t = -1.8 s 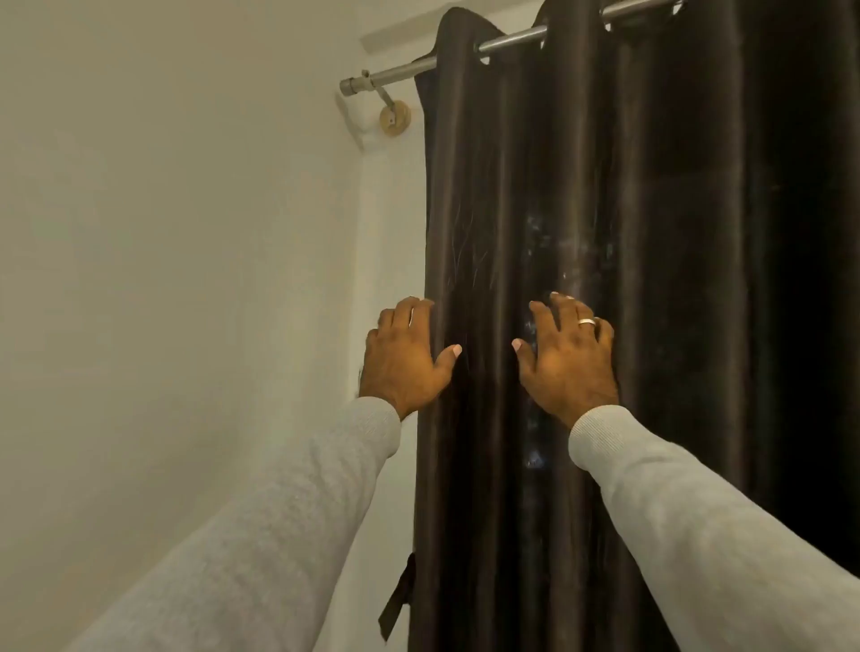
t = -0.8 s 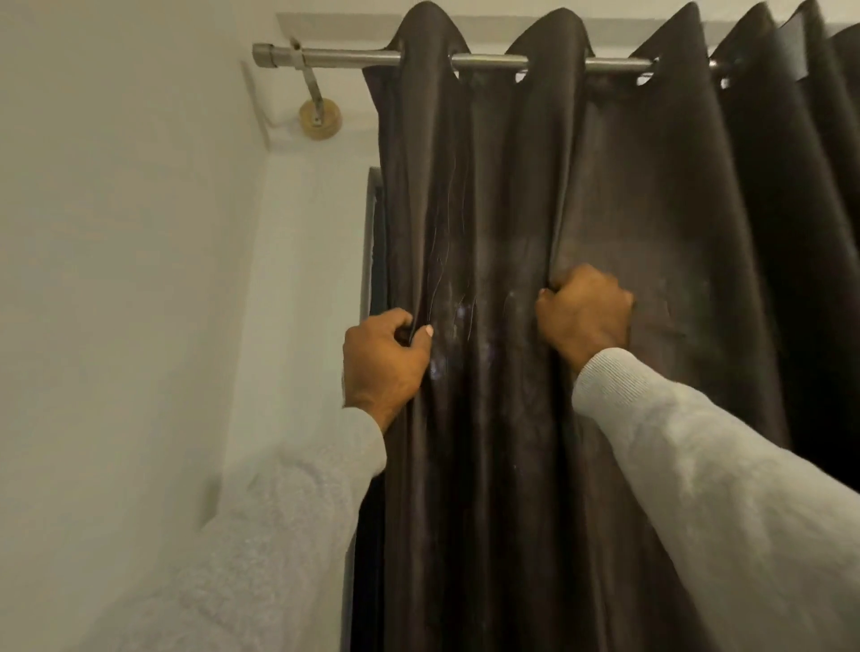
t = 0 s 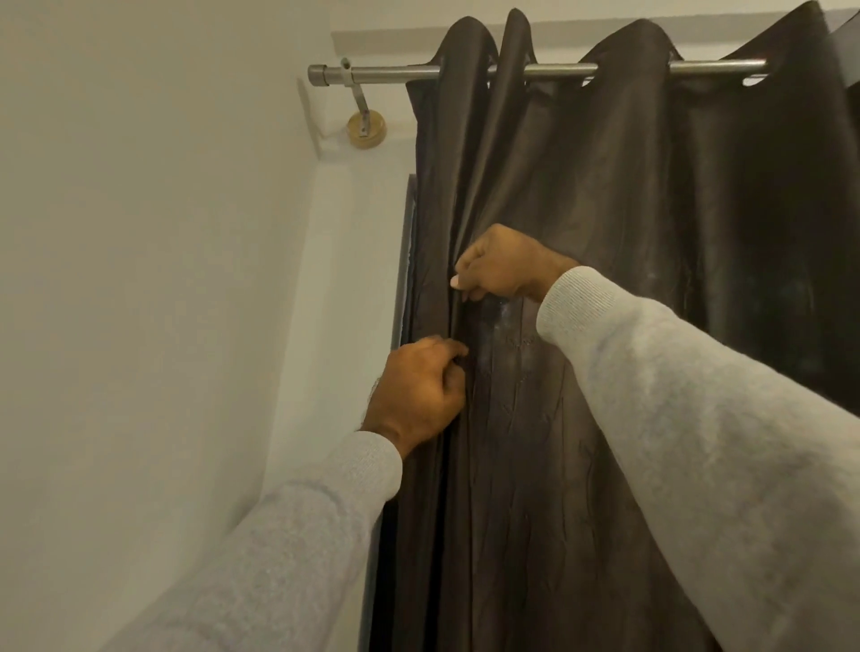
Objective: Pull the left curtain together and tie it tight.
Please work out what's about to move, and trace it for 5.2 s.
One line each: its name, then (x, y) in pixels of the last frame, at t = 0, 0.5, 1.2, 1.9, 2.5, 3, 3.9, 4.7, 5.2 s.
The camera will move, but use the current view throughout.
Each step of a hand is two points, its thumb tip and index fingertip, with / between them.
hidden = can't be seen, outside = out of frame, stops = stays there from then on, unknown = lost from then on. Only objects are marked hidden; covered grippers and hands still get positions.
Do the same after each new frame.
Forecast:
dark brown curtain: (564, 370) (610, 352) (524, 353) (536, 354) (452, 314) (458, 301) (437, 365) (437, 488) (444, 501)
left hand: (456, 360)/(468, 346) (488, 338)/(478, 347) (461, 354)/(481, 311) (481, 355)/(457, 311) (454, 362)/(464, 358) (478, 363)/(486, 361) (448, 418)/(434, 409) (441, 534)/(422, 503) (439, 623)/(423, 615)
right hand: (460, 280)/(463, 285) (657, 256)/(693, 254) (463, 244)/(466, 250) (634, 252)/(655, 249) (454, 202)/(465, 212) (444, 143)/(493, 94) (439, 281)/(448, 276) (465, 428)/(460, 414) (451, 540)/(446, 515)

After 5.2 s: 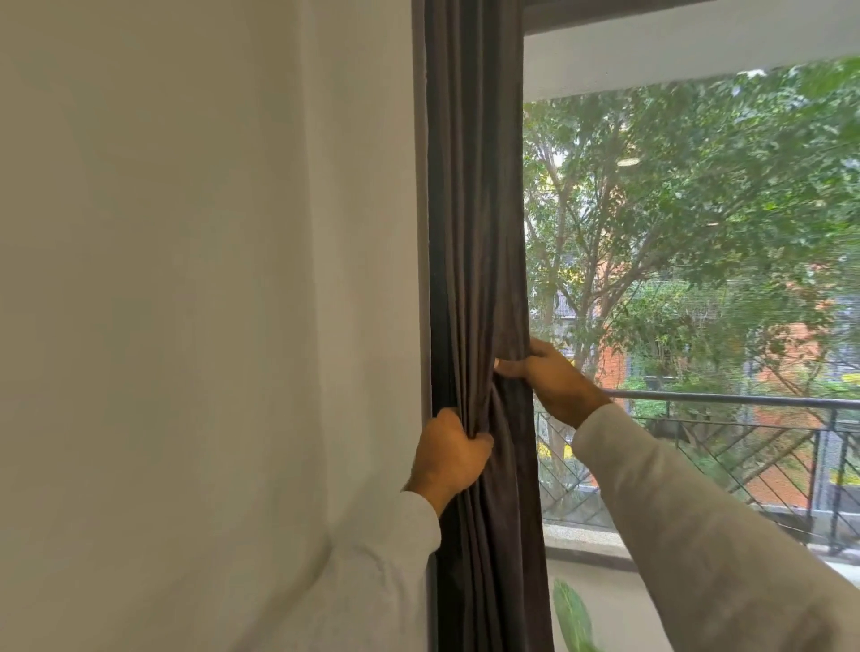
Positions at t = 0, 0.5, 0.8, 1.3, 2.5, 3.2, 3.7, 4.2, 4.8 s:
dark brown curtain: (486, 336) (483, 397) (487, 419) (467, 437) (497, 455) (510, 469) (515, 463) (517, 466) (512, 474)
brown fabric curtain tie: hidden hidden hidden (518, 539) (525, 548) (517, 573) (520, 570) (518, 572) (521, 592)
left hand: (487, 432)/(473, 427) (476, 457)/(460, 480) (493, 470)/(478, 515) (486, 532)/(472, 523) (502, 529)/(507, 558) (507, 559)/(506, 557) (484, 555)/(488, 509) (495, 560)/(486, 572) (509, 574)/(512, 578)
right hand: (495, 367)/(489, 348) (503, 451)/(500, 440) (512, 555)/(504, 528) (519, 596)/(512, 562) (527, 588)/(510, 563) (516, 580)/(533, 540) (529, 561)/(527, 545) (536, 564)/(536, 554) (538, 575)/(531, 567)

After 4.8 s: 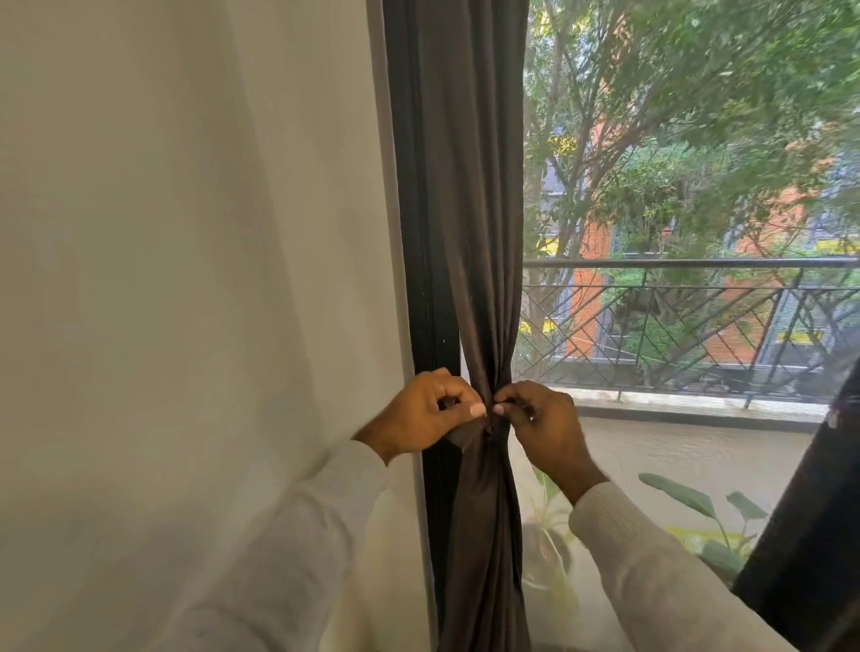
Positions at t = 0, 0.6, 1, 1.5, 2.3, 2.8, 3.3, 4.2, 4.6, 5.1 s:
dark brown curtain: (484, 323) (486, 316) (490, 314) (475, 297) (483, 296) (475, 314) (476, 311) (474, 319) (454, 353) (442, 348)
brown fabric curtain tie: (486, 414) (490, 412) (498, 401) (504, 371) (512, 361) (496, 379) (502, 378) (489, 377) (460, 416) (452, 410)
left hand: (479, 406)/(482, 410) (478, 407)/(485, 400) (488, 400)/(485, 395) (496, 358)/(493, 355) (505, 379)/(505, 345) (488, 384)/(495, 372) (496, 382)/(498, 378) (477, 402)/(482, 394) (442, 427)/(438, 428) (414, 431)/(417, 434)
right hand: (506, 408)/(500, 402) (507, 414)/(498, 405) (510, 412)/(504, 405) (514, 398)/(518, 396) (519, 366)/(520, 373) (505, 379)/(512, 387) (517, 364)/(517, 371) (502, 364)/(509, 386) (483, 383)/(486, 397) (486, 366)/(486, 382)

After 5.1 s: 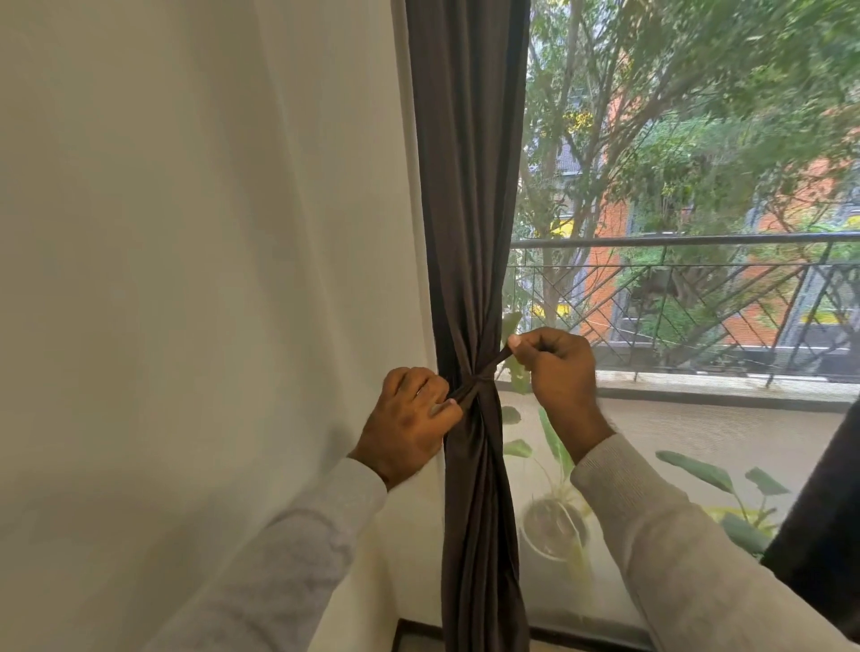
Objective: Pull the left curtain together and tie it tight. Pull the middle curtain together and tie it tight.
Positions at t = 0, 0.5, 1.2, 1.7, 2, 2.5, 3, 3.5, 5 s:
dark brown curtain: (822, 524) (822, 524) (822, 524) (822, 524) hidden outside outside outside outside
brown fabric curtain tie: (480, 376) (493, 347) (529, 356) hidden hidden hidden hidden hidden hidden
left hand: (442, 399)/(444, 402) (502, 395)/(496, 391) outside/(855, 432) outside outside outside outside outside outside
right hand: (511, 336)/(511, 351) (563, 367)/(559, 381) outside outside outside outside unknown

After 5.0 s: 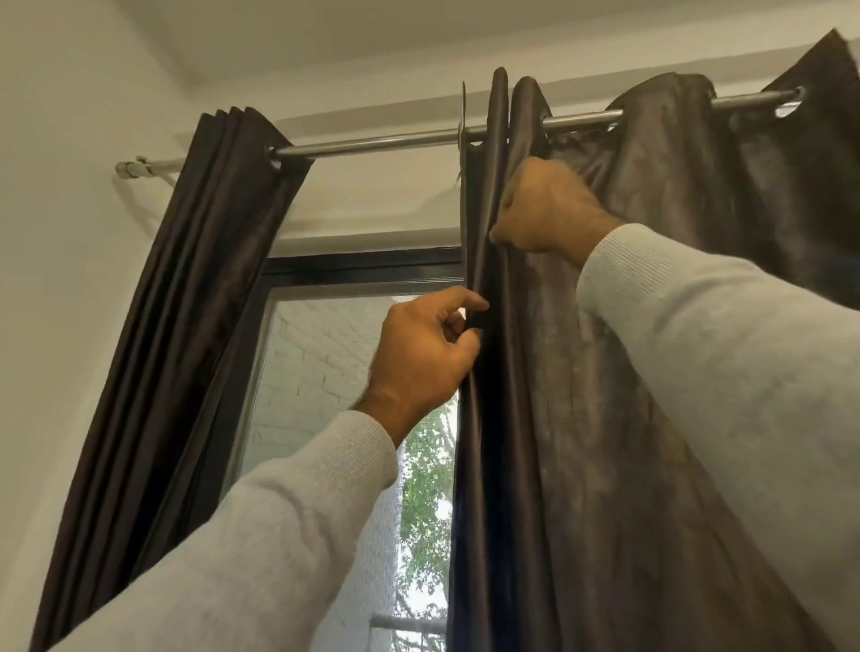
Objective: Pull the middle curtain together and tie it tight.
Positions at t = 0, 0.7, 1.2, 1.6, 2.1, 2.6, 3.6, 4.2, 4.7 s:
dark brown curtain: (605, 376) (660, 362) (532, 360) (532, 375) (542, 368) (503, 368) (520, 504) outside outside
left hand: (476, 327)/(485, 304) (519, 327)/(518, 331) (504, 337)/(508, 326) (499, 341)/(516, 301) (495, 340)/(506, 327) (497, 344)/(504, 335) (518, 474)/(491, 482) outside outside
right hand: (490, 228)/(504, 209) (610, 215)/(664, 195) (481, 237)/(488, 251) (487, 241)/(494, 246) (510, 223)/(521, 233) (501, 230)/(506, 237) (549, 490)/(549, 466) outside outside

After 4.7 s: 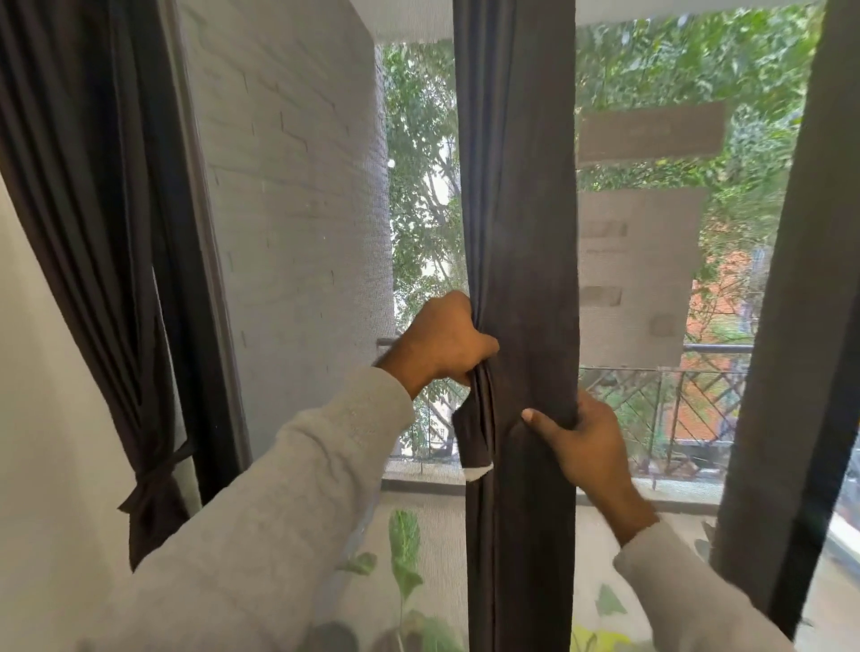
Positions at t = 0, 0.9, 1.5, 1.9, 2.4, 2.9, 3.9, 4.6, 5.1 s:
dark brown curtain: (520, 329) (508, 338) (498, 346) (482, 348) (485, 349) (481, 347) (487, 331) (497, 341) (522, 360)
brown fabric curtain tie: (472, 437) (472, 437) (478, 447) (492, 426) (510, 400) (509, 454) (524, 389) (518, 390) (546, 409)
left hand: (490, 343)/(475, 322) (506, 357)/(487, 370) (486, 402)/(475, 416) (484, 409)/(479, 401) (480, 408)/(499, 380) (483, 412)/(449, 394) (500, 388)/(508, 373) (502, 376)/(503, 360) (531, 405)/(540, 346)
right hand: (528, 412)/(537, 393) (508, 446)/(516, 450) (501, 478)/(505, 452) (497, 497)/(497, 461) (506, 449)/(554, 384) (497, 451)/(499, 442) (498, 477)/(491, 448) (537, 424)/(533, 412) (544, 417)/(575, 374)

